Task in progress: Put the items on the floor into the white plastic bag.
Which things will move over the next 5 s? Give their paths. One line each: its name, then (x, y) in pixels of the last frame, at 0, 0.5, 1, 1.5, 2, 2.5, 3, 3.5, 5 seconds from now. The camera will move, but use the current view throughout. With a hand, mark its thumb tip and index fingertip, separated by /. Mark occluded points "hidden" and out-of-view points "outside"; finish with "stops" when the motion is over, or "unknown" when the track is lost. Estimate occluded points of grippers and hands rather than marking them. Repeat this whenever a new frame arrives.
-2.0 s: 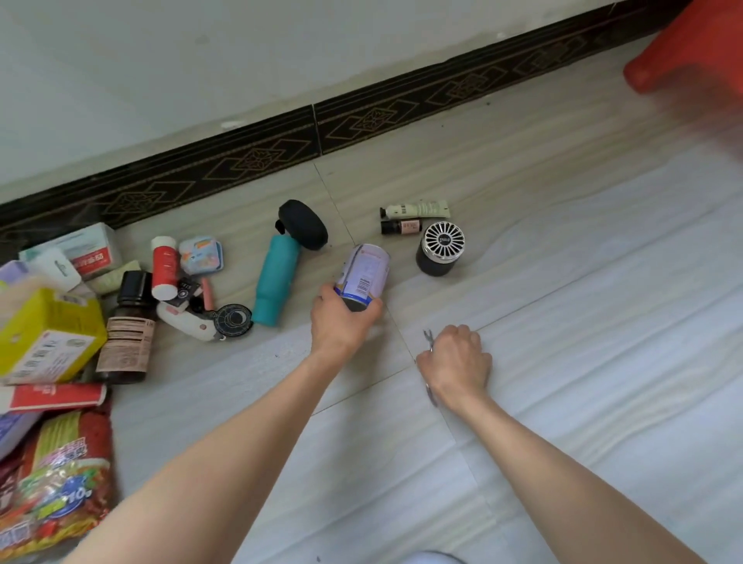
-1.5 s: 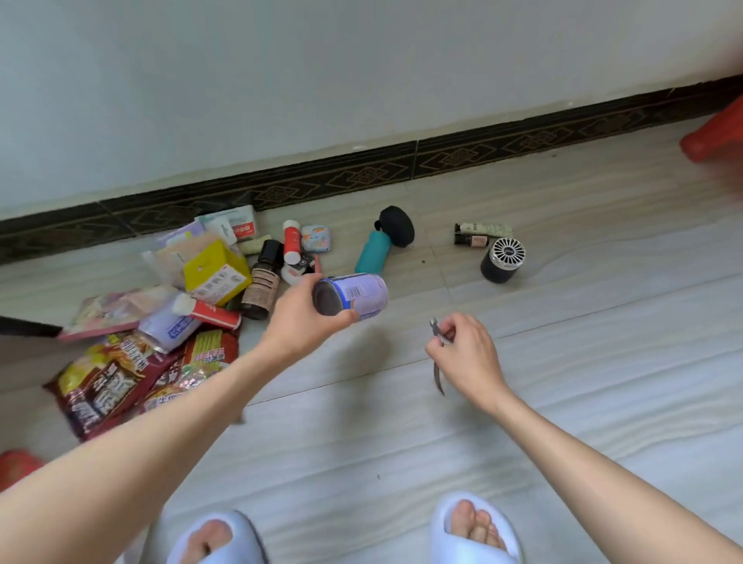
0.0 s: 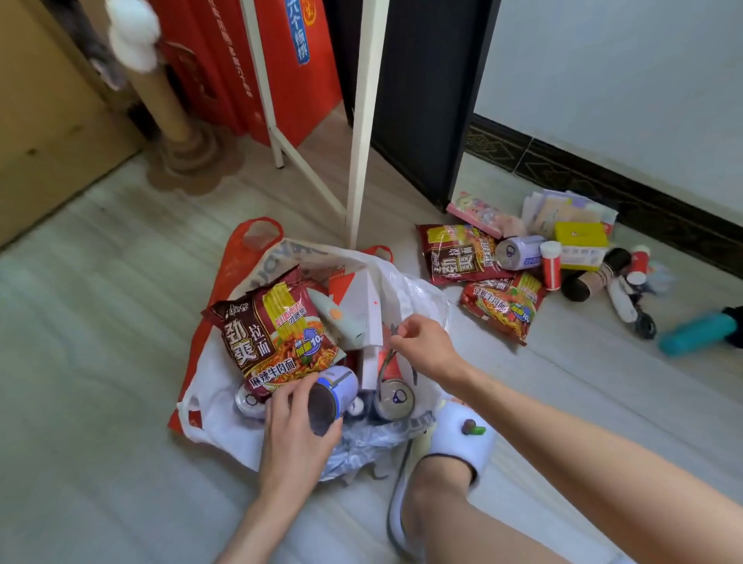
purple can: (332, 395) (342, 378) (333, 391) stops
teal bottle: (697, 333) (697, 333) (697, 333) (697, 333) (701, 334) (702, 330) (563, 266) (289, 356) (320, 338)
small black fan with silver grille: outside outside outside outside outside outside (701, 309) (384, 349) (402, 358)
left hand: (338, 428)/(317, 378) (354, 407)/(339, 367) (451, 370)/(446, 327) outside (689, 354)/(684, 323) (719, 323)/(717, 301) (599, 247)/(598, 205) (289, 321)/(276, 294) (593, 319)/(571, 252)
right hand: (394, 340)/(397, 340) (409, 341)/(404, 336) (559, 360)/(559, 316) outside outside outside (684, 317)/(708, 257) (360, 355)/(367, 305) (655, 366)/(658, 318)

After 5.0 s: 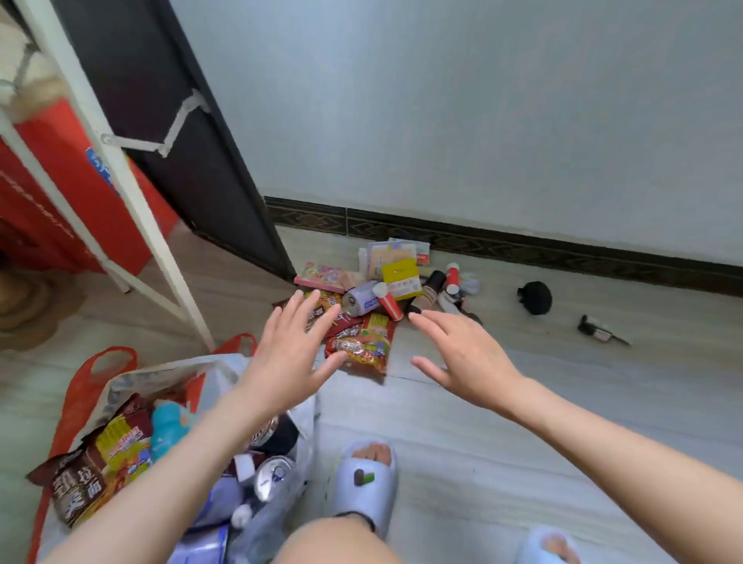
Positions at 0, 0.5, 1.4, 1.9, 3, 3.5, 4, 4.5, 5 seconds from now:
round black case: (535, 298) (535, 298) (541, 305) (513, 318) (137, 441) (225, 440) (217, 442) (210, 428) (200, 412)
small dark bottle and pale green tube: (599, 330) (599, 330) (590, 330) (568, 338) (244, 393) (262, 399) (247, 406) (246, 403) (245, 411)
left hand: (348, 349)/(337, 301) (528, 348)/(516, 317) (549, 320)/(548, 288) (518, 335)/(523, 300) (165, 465)/(132, 400) (243, 456)/(223, 407) (239, 477)/(207, 429) (225, 466)/(198, 420) (246, 420)/(231, 395)
right hand: (415, 364)/(417, 327) (629, 344)/(642, 321) (584, 335)/(598, 324) (561, 342)/(571, 330) (233, 415)/(252, 390) (251, 417)/(272, 395) (249, 411)/(255, 392) (275, 403)/(259, 393) (342, 386)/(343, 366)

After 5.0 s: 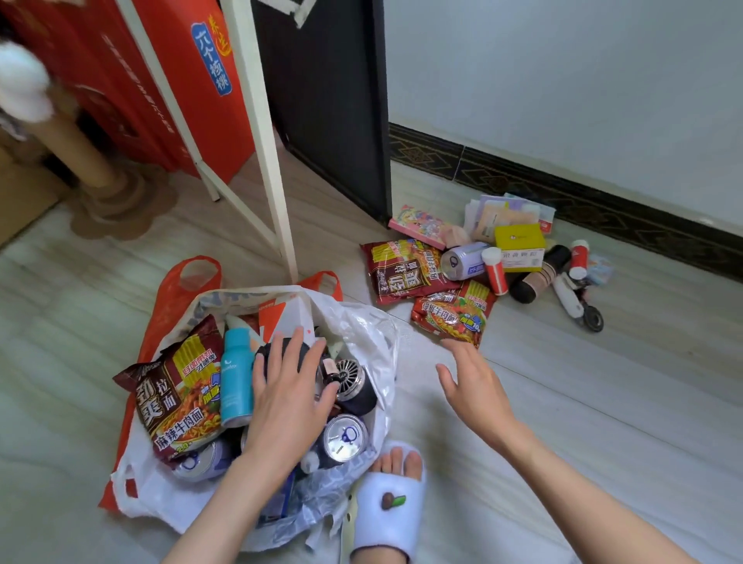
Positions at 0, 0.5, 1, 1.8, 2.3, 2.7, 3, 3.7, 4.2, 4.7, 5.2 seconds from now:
dark red instant noodle packet: (405, 270) (405, 270) (405, 265) (279, 302) (221, 389) (173, 405) (157, 448) stops
bright red instant noodle packet: (454, 313) (454, 313) (450, 314) (434, 315) (300, 319) (212, 350) (200, 386) (214, 362) (221, 352) (217, 350) (202, 360)
red tube with white cap: (496, 271) (496, 271) (496, 271) (496, 271) (496, 271) (496, 271) (479, 318) (439, 434) (434, 364) (467, 305) (467, 305)
left hand: (334, 379)/(319, 344) (405, 276)/(390, 260) (382, 275)/(386, 281) (239, 302)/(249, 301) (185, 436)/(191, 442) (180, 431)/(194, 446) (107, 492)/(115, 474) (248, 389)/(240, 359) (243, 377)/(235, 348) (241, 377)/(235, 349) (246, 383)/(237, 350)
right hand: (439, 365)/(442, 340) (488, 315)/(501, 321) (468, 317)/(473, 324) (447, 310)/(458, 328) (331, 304)/(340, 326) (259, 326)/(260, 340) (247, 357)/(263, 365) (426, 429)/(435, 411) (426, 365)/(440, 360) (441, 342)/(446, 317) (407, 356)/(405, 324)

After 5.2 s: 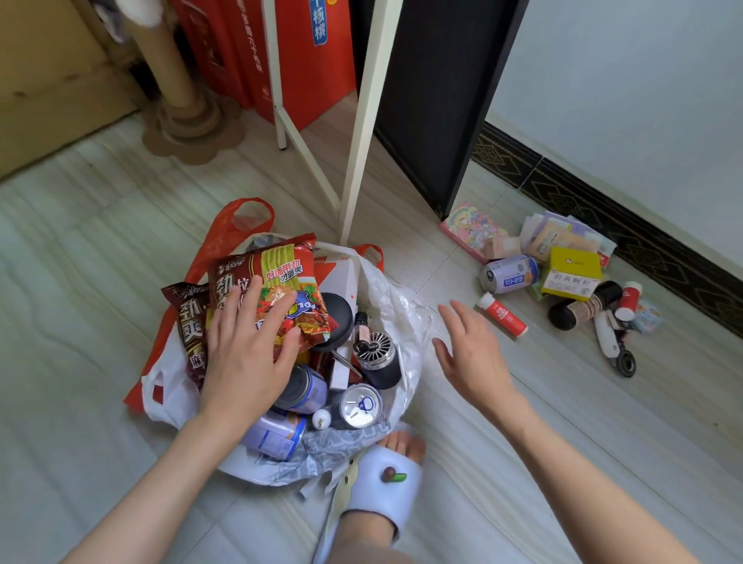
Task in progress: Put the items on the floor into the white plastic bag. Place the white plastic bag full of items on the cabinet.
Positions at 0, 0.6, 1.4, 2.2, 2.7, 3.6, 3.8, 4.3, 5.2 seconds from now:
bright red instant noodle packet: (269, 293) (238, 308) stops
white plastic bag: (290, 363) (292, 359) (304, 354) (271, 311) (214, 244) hidden hidden hidden hidden
left hand: (293, 328)/(288, 295) (168, 374)/(160, 368) (200, 296)/(195, 295) (115, 346)/(90, 359) outside unknown
right hand: (440, 347)/(446, 315) (390, 318)/(407, 306) (420, 301)/(417, 307) (398, 256)/(420, 275) (455, 116)/(442, 90) unknown

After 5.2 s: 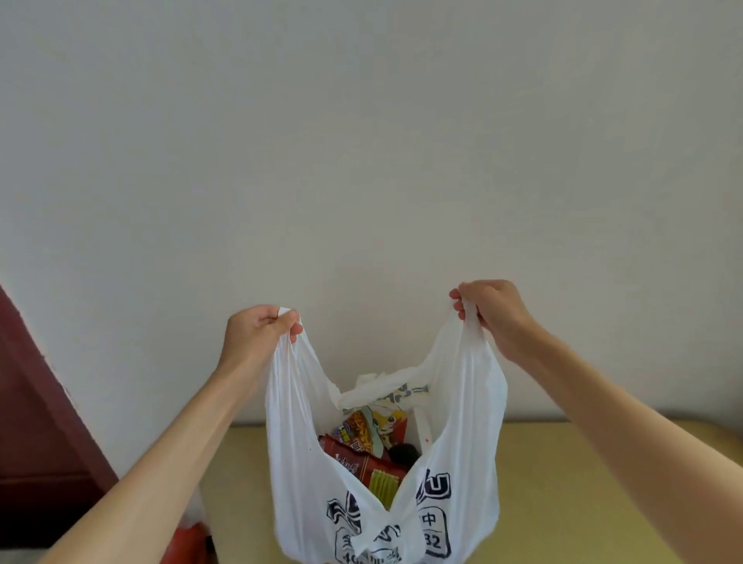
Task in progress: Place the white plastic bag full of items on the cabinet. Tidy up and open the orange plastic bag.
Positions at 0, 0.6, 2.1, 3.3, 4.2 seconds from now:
white plastic bag: (385, 459) (368, 386) (455, 517) hidden hidden
left hand: (294, 312)/(301, 323) (322, 294)/(325, 299) outside unknown
right hand: (464, 293)/(453, 301) (452, 305)/(444, 309) outside unknown

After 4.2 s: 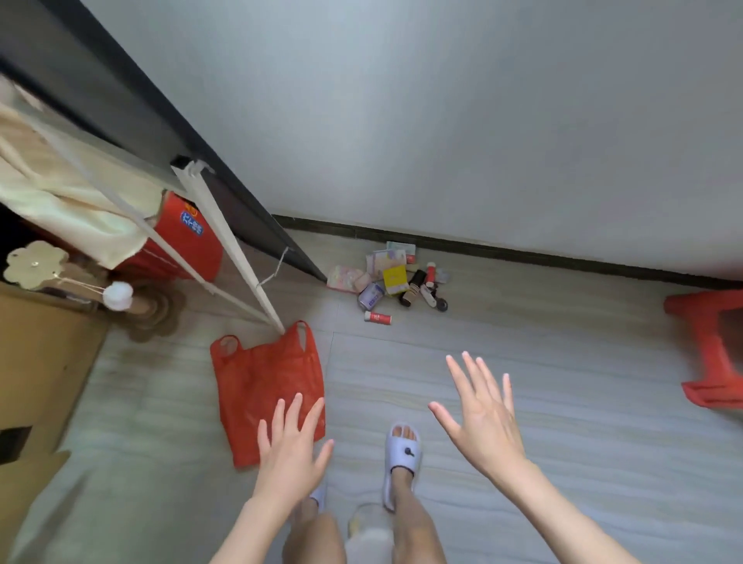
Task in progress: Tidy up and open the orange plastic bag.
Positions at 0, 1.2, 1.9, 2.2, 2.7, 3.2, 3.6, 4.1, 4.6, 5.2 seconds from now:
orange plastic bag: (267, 390) (312, 383) (350, 437) (343, 425) (346, 426) (344, 424) (342, 431) (336, 435) (361, 433) (359, 431)
left hand: (332, 442)/(320, 407) (310, 345)/(306, 345) (355, 382)/(348, 379) (345, 382)/(355, 369) (334, 364)/(333, 360) (335, 375)/(337, 376) (324, 372)/(330, 375) (314, 372)/(318, 374) (335, 381)/(339, 385) (308, 369)/(309, 366)
right hand: (431, 402)/(447, 366) (354, 357)/(351, 348) (369, 368)/(363, 375) (369, 364)/(360, 370) (360, 367)/(365, 368) (360, 362)/(355, 367) (364, 360)/(359, 373) (374, 376)/(375, 378) (408, 352)/(403, 355) (397, 366)/(389, 372)

